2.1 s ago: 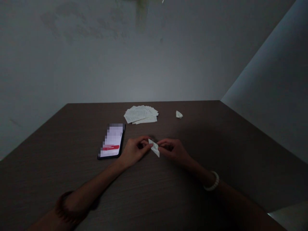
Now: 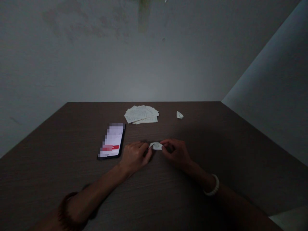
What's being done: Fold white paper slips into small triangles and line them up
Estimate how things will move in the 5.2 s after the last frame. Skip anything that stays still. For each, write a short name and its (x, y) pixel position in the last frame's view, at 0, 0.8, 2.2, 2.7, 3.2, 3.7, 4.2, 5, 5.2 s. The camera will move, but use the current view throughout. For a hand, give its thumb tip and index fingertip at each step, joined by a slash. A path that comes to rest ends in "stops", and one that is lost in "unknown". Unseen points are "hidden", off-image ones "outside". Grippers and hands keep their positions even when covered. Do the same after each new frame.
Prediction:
small folded white paper triangle: (156, 146) (156, 151) (156, 151) (156, 151) (157, 152) (158, 153) (160, 148) stops
left hand: (151, 147)/(148, 151) (154, 148)/(151, 149) (155, 150)/(156, 151) (156, 150)/(156, 153) (156, 151)/(153, 159) (154, 152)/(150, 159) (157, 161)/(161, 160) (157, 157)/(159, 158) (156, 154)/(155, 150)

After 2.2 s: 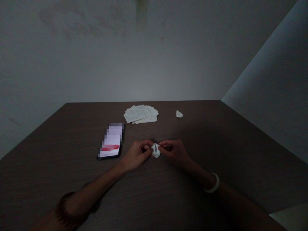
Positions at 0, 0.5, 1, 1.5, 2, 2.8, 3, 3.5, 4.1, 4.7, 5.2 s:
left hand: (154, 149)/(156, 150) (155, 149)/(155, 153) (155, 150)/(152, 159) (154, 152)/(150, 158) (157, 160)/(161, 160) (157, 156)/(158, 157) (156, 153)/(155, 149) (152, 146)/(153, 150) (153, 148)/(155, 153) (151, 147)/(152, 151) (151, 143)/(152, 149)
right hand: (158, 148)/(157, 148) (158, 148)/(157, 146) (161, 145)/(160, 145) (161, 148)/(159, 143) (166, 143)/(164, 142) (164, 143)/(162, 141) (164, 144)/(161, 142) (161, 147)/(159, 139) (159, 148)/(159, 152) (159, 149)/(159, 150) (158, 156)/(157, 154)

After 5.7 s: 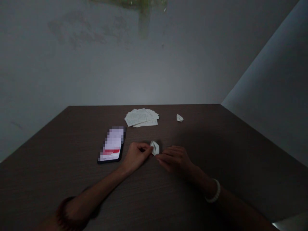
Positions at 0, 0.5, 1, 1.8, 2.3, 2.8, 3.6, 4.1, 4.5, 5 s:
small folded white paper triangle: (155, 148) (156, 145) (185, 119) stops
white printed paper slip: hidden hidden hidden hidden hidden (134, 115) (133, 113) (149, 140) (151, 142) (154, 146)
left hand: (153, 147)/(152, 156) (151, 145)/(153, 151) (148, 148)/(151, 150) (148, 149)/(151, 152) (147, 151)/(147, 158) (144, 154)/(142, 161) (146, 159)/(145, 163) (144, 150)/(149, 143) (147, 151)/(151, 151) (147, 148)/(148, 140)
right hand: (160, 159)/(158, 159) (163, 155)/(160, 154) (189, 125)/(187, 124) (188, 120)/(186, 118) (173, 118)/(171, 117) (140, 118)/(139, 115) (141, 117)/(143, 119) (162, 147)/(160, 148) (164, 152)/(162, 152) (165, 151)/(166, 152)

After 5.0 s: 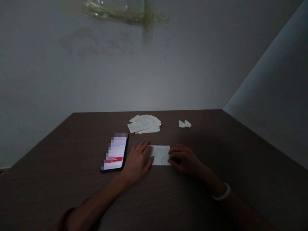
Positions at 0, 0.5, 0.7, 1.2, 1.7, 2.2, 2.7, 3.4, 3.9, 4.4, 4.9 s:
white printed paper slip: (158, 155) (159, 155) (159, 155) (157, 155) (158, 155) (157, 153) (162, 151) (162, 162) (164, 164) (164, 161) (164, 165)
left hand: (152, 157)/(152, 149) (152, 158)/(151, 148) (152, 158)/(151, 148) (151, 158)/(151, 148) (152, 158)/(153, 147) (147, 149)/(148, 149) (152, 154)/(151, 156) (156, 160)/(153, 142) (161, 188)/(164, 151) (159, 175)/(160, 150) (159, 174)/(163, 155)
right hand: (170, 161)/(171, 162) (171, 161)/(167, 150) (170, 161)/(166, 150) (170, 160)/(165, 149) (171, 160)/(166, 146) (171, 153)/(172, 138) (174, 146)/(174, 145) (172, 152)/(170, 150) (171, 151)/(171, 151) (172, 153)/(172, 153) (171, 161)/(172, 161)

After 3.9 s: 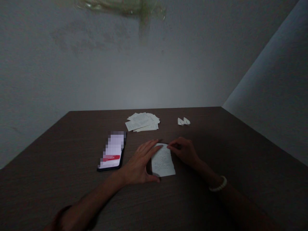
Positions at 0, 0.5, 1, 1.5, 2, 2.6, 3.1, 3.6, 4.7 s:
white printed paper slip: (163, 160) (162, 157) (162, 161) (163, 162) (163, 163) (163, 164) (157, 172) (160, 161) (162, 166)
left hand: (160, 185)/(162, 146) (157, 171)/(158, 145) (158, 170)/(161, 151) (156, 170)/(161, 160) (156, 169)/(162, 158) (156, 161)/(159, 155) (154, 156)/(155, 159) (159, 170)/(160, 149) (158, 170)/(163, 157)
right hand: (169, 147)/(169, 146) (170, 149)/(170, 149) (170, 157)/(170, 157) (168, 156)/(168, 155) (167, 161)/(164, 153) (168, 162)/(163, 154) (170, 151)/(165, 154) (169, 151)/(168, 151) (167, 165)/(166, 160)

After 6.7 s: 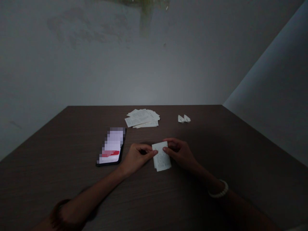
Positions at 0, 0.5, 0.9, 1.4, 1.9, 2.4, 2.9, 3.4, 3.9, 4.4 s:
left hand: (158, 152)/(156, 156) (155, 149)/(154, 147) (156, 149)/(154, 147) (155, 148)/(154, 149) (156, 150)/(154, 150) (155, 148)/(153, 151) (155, 148)/(154, 151) (156, 148)/(155, 152) (155, 148)/(153, 152) (153, 153)/(154, 157)
right hand: (163, 150)/(163, 143) (163, 150)/(163, 142) (164, 150)/(163, 143) (163, 150)/(163, 143) (164, 150)/(163, 143) (163, 150)/(163, 143) (163, 150)/(163, 143) (164, 150)/(163, 143) (165, 147)/(164, 145) (164, 154)/(164, 151)

